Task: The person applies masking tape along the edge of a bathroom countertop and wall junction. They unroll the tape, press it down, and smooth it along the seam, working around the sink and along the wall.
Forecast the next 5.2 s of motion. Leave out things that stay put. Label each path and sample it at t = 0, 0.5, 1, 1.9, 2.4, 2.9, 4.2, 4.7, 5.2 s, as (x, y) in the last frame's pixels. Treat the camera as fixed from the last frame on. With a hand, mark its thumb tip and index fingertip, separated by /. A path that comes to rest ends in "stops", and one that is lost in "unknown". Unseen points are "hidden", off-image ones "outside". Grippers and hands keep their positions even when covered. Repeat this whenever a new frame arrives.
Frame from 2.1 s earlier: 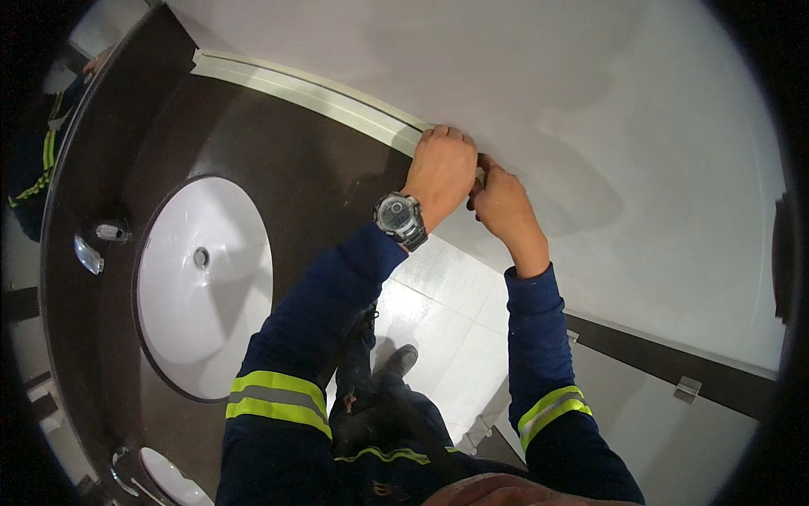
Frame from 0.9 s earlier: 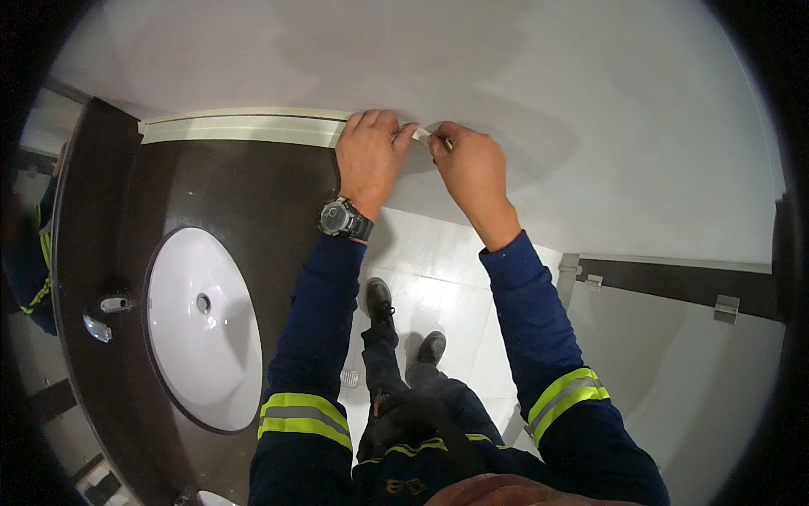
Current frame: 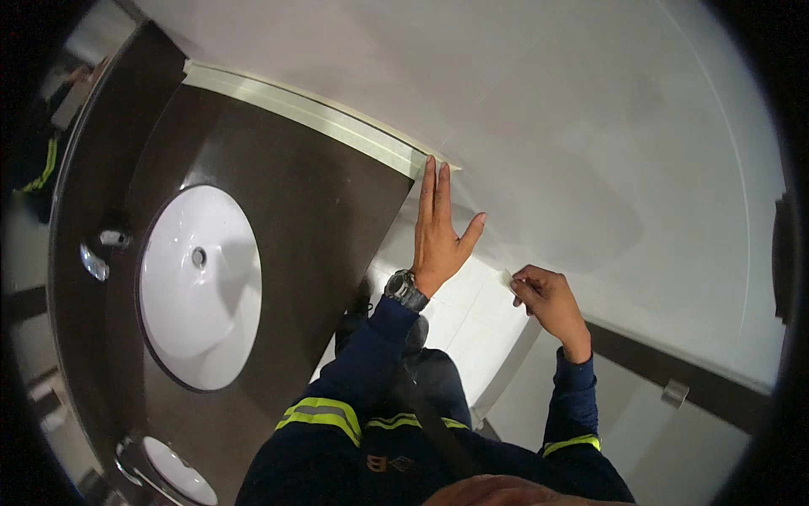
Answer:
roll of cream masking tape: (513, 282) (547, 278) (519, 246) (467, 264) (452, 249) (406, 219) (423, 193) (424, 192) (415, 190)
left hand: (482, 215)/(443, 161) (501, 252)/(491, 206) (482, 232)/(476, 191) (458, 286)/(457, 280) (446, 272)/(449, 262) (413, 229)/(411, 204) (426, 199)/(424, 172) (424, 199)/(424, 173) (418, 203)/(414, 174)
right hand: (514, 284)/(514, 288) (566, 291)/(565, 287) (542, 264)/(535, 235) (517, 252)/(530, 232) (484, 246)/(487, 243) (444, 160)/(450, 160) (439, 148)/(444, 147) (444, 147)/(449, 155) (444, 185)/(428, 155)

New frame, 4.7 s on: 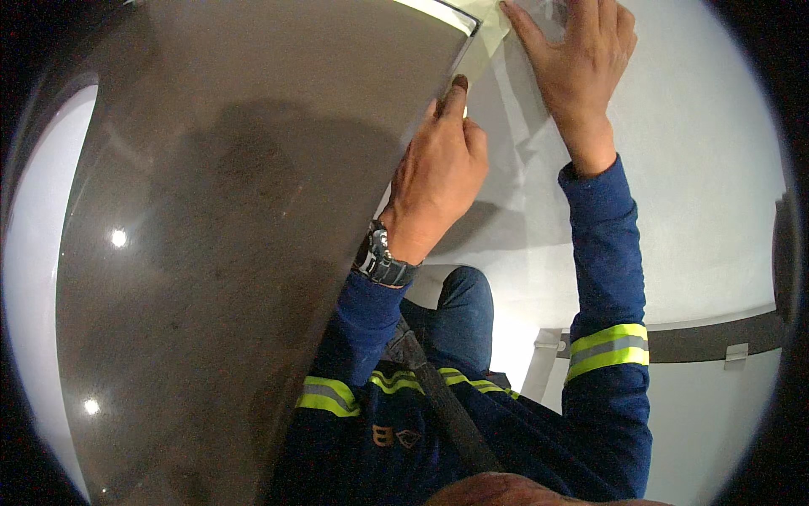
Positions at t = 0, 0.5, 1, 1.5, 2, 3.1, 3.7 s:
roll of cream masking tape: (461, 114) (450, 103) (451, 107) (449, 106) (511, 125) (500, 263) (514, 263)
left hand: (467, 120)/(457, 86) (459, 124)/(446, 80) (462, 121)/(436, 76) (491, 134)/(496, 99) (537, 167)/(537, 156) (507, 295)/(520, 277) (529, 291)/(520, 248)
right hand: (522, 0)/outside (494, 99)/(485, 26) (492, 103)/(462, 42) (502, 84)/(478, 24) (495, 57)/(467, 3) (485, 92)/(470, 42) (594, 141)/(595, 107)

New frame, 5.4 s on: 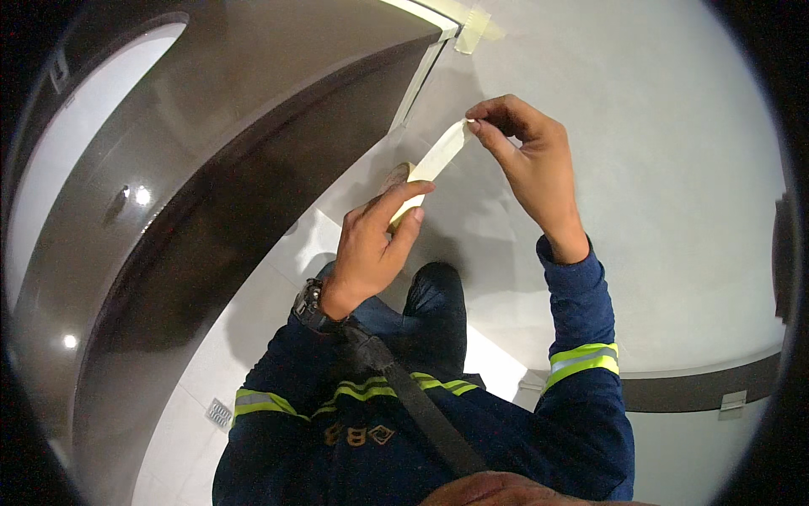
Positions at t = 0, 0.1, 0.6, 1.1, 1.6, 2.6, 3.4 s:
roll of cream masking tape: (402, 196) (403, 194) (378, 191) (386, 180) (388, 177) (392, 189) (399, 256)
left hand: (419, 215)/(429, 190) (417, 208)/(428, 182) (386, 191)/(395, 175) (396, 181)/(401, 166) (399, 174)/(404, 162) (404, 190)/(410, 178) (412, 271)/(418, 247)
right hand: (475, 124)/(474, 114) (477, 118)/(476, 106) (478, 54)/(464, 42) (466, 73)/(439, 51) (461, 76)/(434, 55) (455, 74)/(461, 67) (533, 172)/(554, 166)

